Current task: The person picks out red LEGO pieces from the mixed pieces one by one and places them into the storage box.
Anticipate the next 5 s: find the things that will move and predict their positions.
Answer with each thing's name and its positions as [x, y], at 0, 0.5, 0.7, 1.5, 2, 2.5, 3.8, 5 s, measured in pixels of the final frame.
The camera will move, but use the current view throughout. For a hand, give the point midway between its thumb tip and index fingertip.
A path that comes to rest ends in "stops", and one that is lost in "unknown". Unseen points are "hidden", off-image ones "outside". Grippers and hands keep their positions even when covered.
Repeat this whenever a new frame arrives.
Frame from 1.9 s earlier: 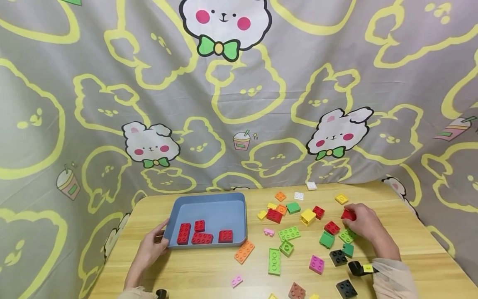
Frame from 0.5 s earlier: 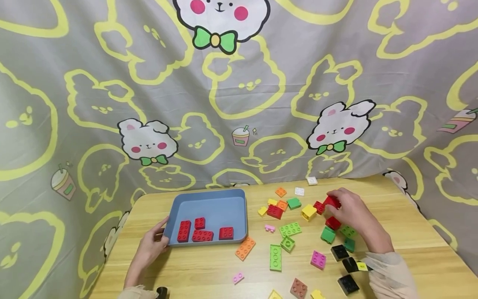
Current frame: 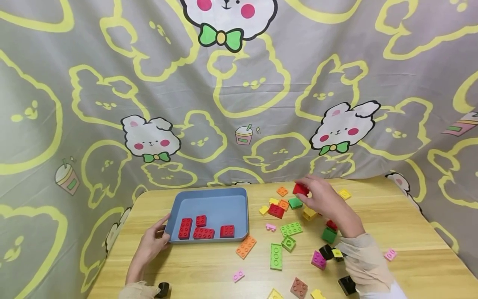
red square LEGO brick with side knob: [301, 189] [261, 191] [249, 193] [220, 211] [214, 217] [213, 221] [216, 222] [216, 222]
right hand: [297, 190] [256, 192] [244, 196] [218, 216] [214, 222] [213, 225] [236, 211] [271, 210]

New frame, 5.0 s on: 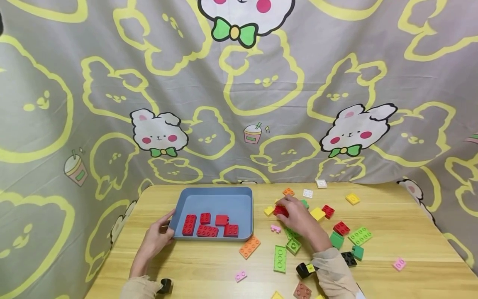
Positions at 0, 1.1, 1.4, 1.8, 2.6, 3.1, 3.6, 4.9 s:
red curved LEGO brick: [281, 211] [278, 207] [272, 204] [257, 200] [236, 208] [236, 214] [236, 216] [240, 217]
right hand: [277, 211] [276, 208] [269, 205] [252, 202] [234, 210] [235, 216] [235, 218] [256, 207]

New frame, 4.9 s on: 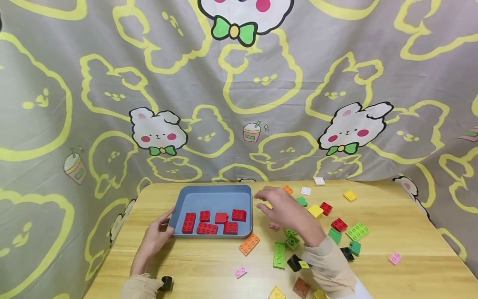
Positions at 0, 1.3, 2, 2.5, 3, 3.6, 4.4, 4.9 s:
red square LEGO brick: [339, 224] [339, 224] [339, 223] [338, 222] [338, 220] [318, 215] [261, 198] [243, 196]
right hand: [256, 204] [335, 211] [337, 224] [336, 225] [335, 221] [314, 215] [257, 201] [239, 199]

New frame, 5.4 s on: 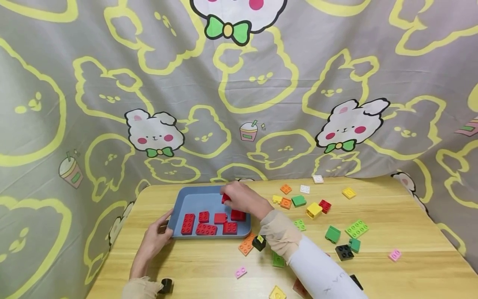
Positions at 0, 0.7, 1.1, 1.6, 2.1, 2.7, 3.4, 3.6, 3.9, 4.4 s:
red square LEGO brick: [226, 198] [211, 203] [211, 205] [211, 207] [216, 207] stops
right hand: [223, 201] [209, 205] [210, 207] [209, 208] [218, 199] [241, 200] [305, 194] [312, 192] [323, 193] [326, 204]

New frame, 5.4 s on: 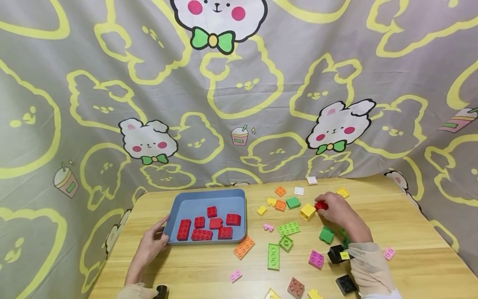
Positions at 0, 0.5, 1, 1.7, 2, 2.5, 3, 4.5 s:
small red LEGO brick: [321, 205] [321, 200] [311, 191] [275, 194] [251, 195] [237, 195] [225, 200] [223, 208]
right hand: [319, 208] [319, 204] [308, 192] [272, 196] [248, 198] [234, 197] [223, 202] [225, 210]

